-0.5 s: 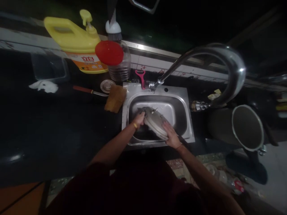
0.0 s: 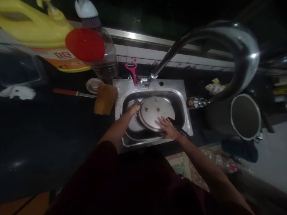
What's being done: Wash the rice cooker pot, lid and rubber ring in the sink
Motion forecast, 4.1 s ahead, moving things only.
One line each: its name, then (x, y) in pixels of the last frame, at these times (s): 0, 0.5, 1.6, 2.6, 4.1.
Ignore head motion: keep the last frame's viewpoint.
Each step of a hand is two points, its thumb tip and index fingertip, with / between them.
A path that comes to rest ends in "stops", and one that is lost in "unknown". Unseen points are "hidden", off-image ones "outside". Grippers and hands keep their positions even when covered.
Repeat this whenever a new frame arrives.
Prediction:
steel wool scrubber: (145, 107) (152, 105) (95, 90) (67, 43) (162, 105)
right hand: (163, 131)/(158, 121) (165, 120)/(170, 120) (146, 103)/(140, 98) (74, 27)/(45, 2) (171, 122)/(170, 116)

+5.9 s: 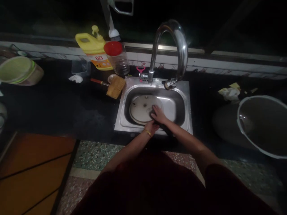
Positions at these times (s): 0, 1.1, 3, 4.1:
round metal cooker lid with black handle: hidden (147, 114) (143, 108) (142, 108)
steel wool scrubber: (152, 112) (145, 111) (145, 113) (145, 104)
right hand: (151, 113)/(152, 106) (146, 114)/(142, 109) (145, 115)/(143, 109) (146, 110)/(146, 104)

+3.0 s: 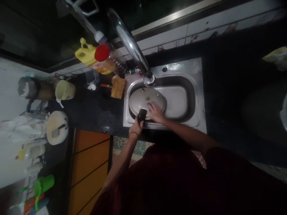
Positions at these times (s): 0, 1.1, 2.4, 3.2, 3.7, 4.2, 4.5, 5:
round metal cooker lid with black handle: (147, 102) (145, 102) (149, 102) (154, 104) (159, 103) (156, 103) (152, 102) (153, 103)
steel wool scrubber: (150, 107) (149, 98) hidden hidden hidden (160, 100) (158, 98) (150, 95)
left hand: (144, 122)/(137, 118) (146, 117)/(138, 109) (146, 117)/(138, 110) (150, 117)/(143, 115) (152, 117)/(146, 114) (147, 115)/(141, 112) (143, 114)/(137, 111) (147, 112)/(140, 107)
right hand: (149, 110)/(148, 103) (150, 104)/(151, 97) (147, 113)/(145, 107) (142, 106)/(139, 106) (154, 111)/(152, 107) (160, 104)/(159, 99) (158, 100)/(158, 97) (152, 93)/(152, 93)

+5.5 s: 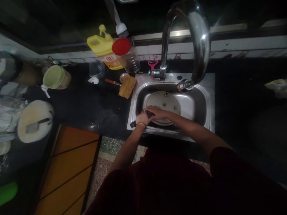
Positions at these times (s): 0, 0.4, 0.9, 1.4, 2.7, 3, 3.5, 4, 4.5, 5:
round metal cooker lid with black handle: (162, 107) (162, 108) (162, 109) (162, 108) (161, 110) (162, 110) (163, 110) (164, 110) (152, 105) (151, 103)
steel wool scrubber: (153, 94) (148, 91) (148, 90) (156, 105) hidden hidden hidden hidden hidden hidden
left hand: (154, 116)/(146, 113) (154, 116)/(146, 110) (155, 117)/(148, 112) (156, 116)/(149, 111) (156, 118)/(151, 113) (156, 118)/(150, 112) (156, 118)/(150, 112) (157, 119)/(150, 113) (141, 113)/(138, 105) (140, 107)/(140, 106)
right hand: (151, 116)/(145, 113) (148, 92)/(146, 89) (146, 93)/(144, 89) (158, 108)/(157, 106) (154, 109)/(154, 110) (154, 108)/(154, 109) (150, 103)/(150, 103) unknown

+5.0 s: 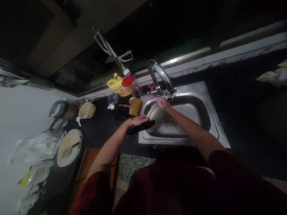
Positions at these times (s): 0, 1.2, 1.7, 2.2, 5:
right hand: (158, 100)/(155, 101) (155, 99)/(154, 101) (158, 99)/(158, 100) (156, 118)/(154, 117) (161, 117)/(160, 117)

